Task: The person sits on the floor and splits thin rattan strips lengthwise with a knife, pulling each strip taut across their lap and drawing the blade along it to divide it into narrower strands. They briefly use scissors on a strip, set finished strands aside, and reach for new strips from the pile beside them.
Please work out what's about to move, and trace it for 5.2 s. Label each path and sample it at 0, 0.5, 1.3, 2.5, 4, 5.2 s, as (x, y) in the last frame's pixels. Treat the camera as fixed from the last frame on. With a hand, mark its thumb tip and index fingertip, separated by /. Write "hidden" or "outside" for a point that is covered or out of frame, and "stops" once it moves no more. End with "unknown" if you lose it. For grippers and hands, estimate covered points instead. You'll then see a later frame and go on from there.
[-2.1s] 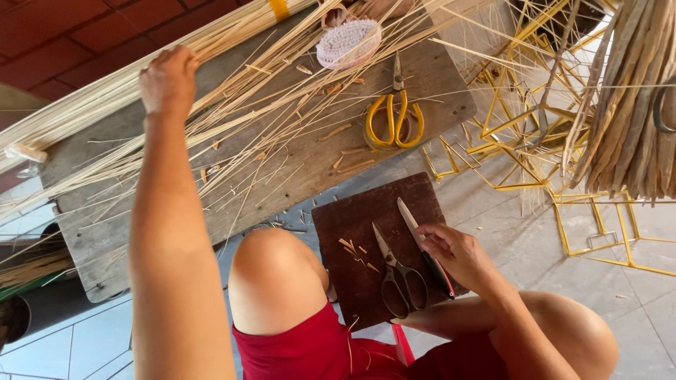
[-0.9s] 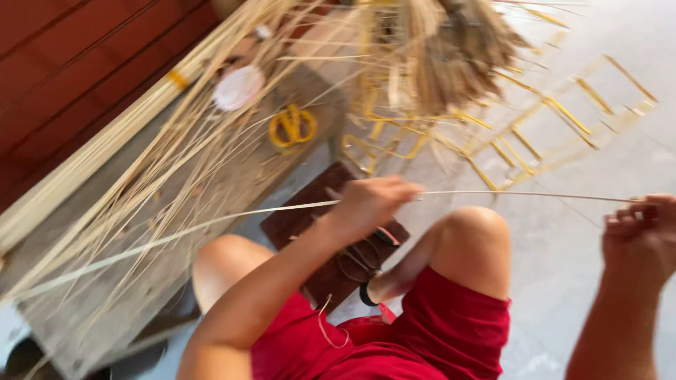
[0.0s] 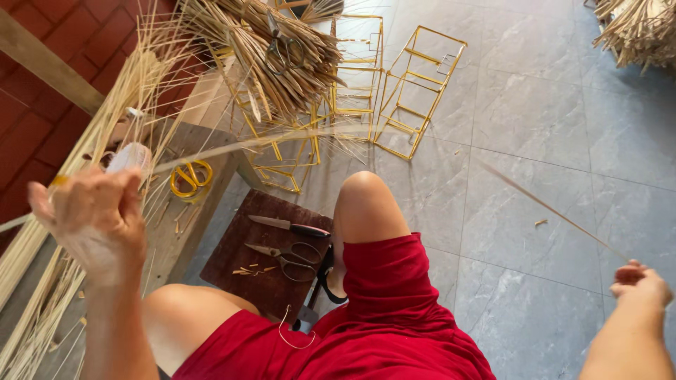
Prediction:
thin rattan strip: (359, 129) (542, 183) (636, 126) (365, 313) (353, 314) (358, 308)
dark-handled scissors: (285, 258) (285, 258) (285, 258) (285, 258) (313, 286) (283, 252)
left hand: (135, 187)/(132, 188) (192, 133)/(148, 94) (260, 240)/(259, 225) (227, 302)/(235, 287) (261, 294)/(276, 279) (288, 283)/(306, 268)
right hand: (646, 258)/(637, 248) (607, 309)/(603, 282) (649, 202)/(634, 202) (320, 233)/(316, 233) (334, 309)/(316, 292) (346, 263)/(301, 238)

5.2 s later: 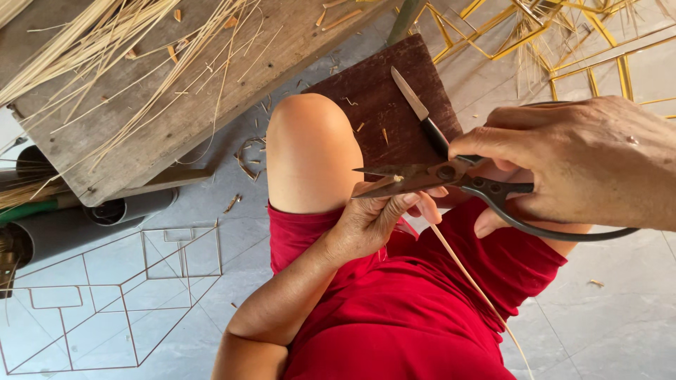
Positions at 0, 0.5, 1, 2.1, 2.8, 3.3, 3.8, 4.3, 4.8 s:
thin rattan strip: (470, 283) (472, 294) (472, 300) (475, 301) (461, 283) (458, 254) (504, 234) (566, 280) (565, 280)
dark-handled scissors: (486, 190) (499, 189) (500, 194) (499, 151) (376, 154) (409, 184) stops
black-handled knife: (423, 114) (423, 114) (423, 114) (423, 114) (423, 114) (421, 120) (540, 254) (490, 342) (496, 339)
left hand: (414, 192)/(438, 190) (416, 202)/(439, 203) (419, 206)/(436, 217) (412, 207)/(434, 203) (386, 191)/(393, 190) (385, 171)/(394, 159) (395, 181)/(396, 175) (458, 231)/(462, 222) (460, 236)/(469, 231)
right hand: (483, 221)/(455, 150) (547, 209)/(490, 156) (543, 198)/(487, 157) (492, 175)/(488, 136) (384, 160)/(382, 138) (414, 121)/(420, 98) (524, 240)/(504, 207) (449, 300)/(470, 226) (452, 296)/(463, 237)

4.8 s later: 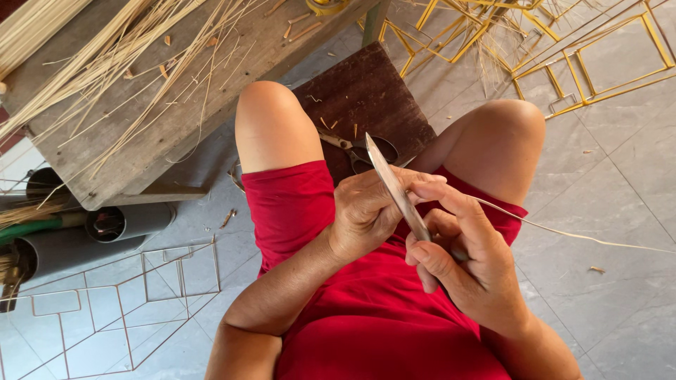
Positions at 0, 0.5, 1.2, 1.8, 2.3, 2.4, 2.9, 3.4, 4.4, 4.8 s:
thin rattan strip: (512, 215) (515, 214) (514, 223) (522, 228) (520, 213) (519, 210) (521, 199) (541, 191) (492, 160) (460, 170)
black-handled knife: (418, 224) (434, 225) (433, 216) (460, 213) (442, 210) (437, 212) (437, 212) (465, 215) (513, 198) (469, 201)
left hand: (421, 195)/(427, 189) (416, 191)/(426, 185) (419, 192)/(427, 184) (418, 190)/(427, 183) (407, 185)/(399, 173) (406, 185)/(398, 179) (382, 184)/(376, 183) (378, 184)/(380, 147) (264, 222)/(269, 196) (356, 207)/(369, 189)
right hand: (418, 247)/(420, 191) (417, 241)/(417, 191) (421, 226)/(419, 185) (417, 227)/(417, 182) (421, 221)/(427, 183) (418, 225)/(427, 187) (420, 219)/(431, 199) (417, 205)/(412, 180) (440, 194)/(445, 165) (396, 215)/(400, 186)

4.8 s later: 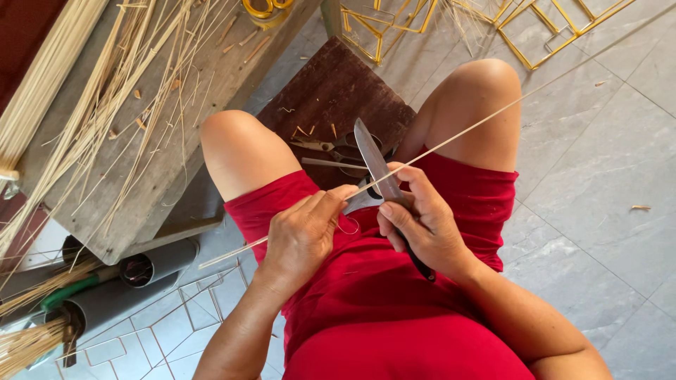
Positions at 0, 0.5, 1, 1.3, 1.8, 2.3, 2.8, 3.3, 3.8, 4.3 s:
thin rattan strip: (438, 146) (416, 161) (390, 165) (388, 170) (381, 177) (376, 182) (379, 182) (377, 174) (381, 179) (390, 178)
black-handled knife: (393, 197) (436, 179) (394, 190) (395, 195) (440, 169) (406, 184) (445, 161) (441, 161) (458, 157) (517, 143)
left hand: (344, 208)/(350, 187) (283, 239)/(291, 230) (328, 215)/(330, 193) (330, 212)/(344, 189) (293, 234)/(300, 212) (326, 216)/(341, 191) (306, 227)/(309, 201) (321, 212)/(332, 191) (344, 212)/(349, 185) (332, 210)/(341, 197)
right hand: (386, 206)/(384, 176) (431, 181)/(427, 148) (388, 197)/(381, 169) (391, 201)/(382, 172) (428, 172)/(420, 149) (408, 182)/(400, 160) (439, 162)/(431, 141) (441, 161)/(432, 140) (452, 156)/(443, 135) (510, 139)/(504, 118)

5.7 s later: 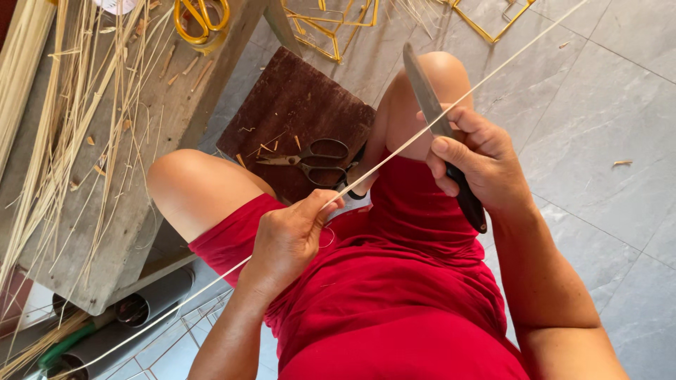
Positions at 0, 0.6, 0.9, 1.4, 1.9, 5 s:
thin rattan strip: (364, 176) (363, 189) (319, 195) (339, 177) (383, 169) (343, 163)
black-handled knife: (444, 137) (467, 140) (645, 98) (453, 146) (426, 149) (423, 107)
left hand: (336, 205)/(338, 197) (324, 222)/(328, 213) (287, 221)/(292, 220) (344, 184)/(351, 193) (384, 178)/(388, 180) unknown
right hand: (437, 139)/(423, 121) (474, 133)/(462, 113) (646, 76)/(642, 54) (448, 136)/(439, 124) (408, 147)/(398, 145) (411, 98)/(396, 110)

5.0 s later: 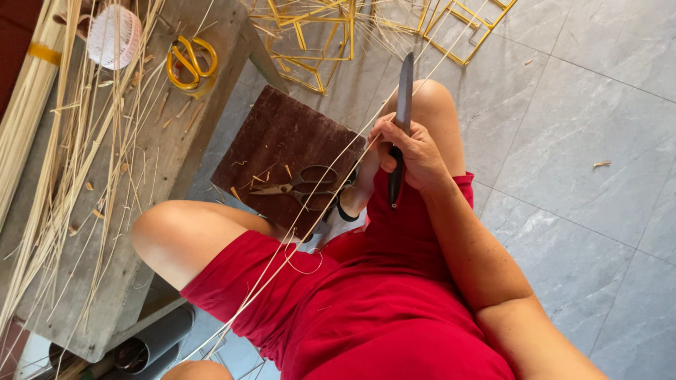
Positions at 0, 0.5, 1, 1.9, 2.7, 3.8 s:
thin rattan strip: (333, 188) (332, 186) (327, 191) (311, 194) (351, 172) (310, 173)
black-handled knife: (401, 130) (401, 130) (403, 127) hidden (413, 114) (406, 148)
right hand: (389, 123)/(377, 135) (389, 123)/(377, 133) (390, 121)/(379, 132) (454, 39)/(439, 54) (398, 106)/(392, 116) (402, 134)/(387, 119)

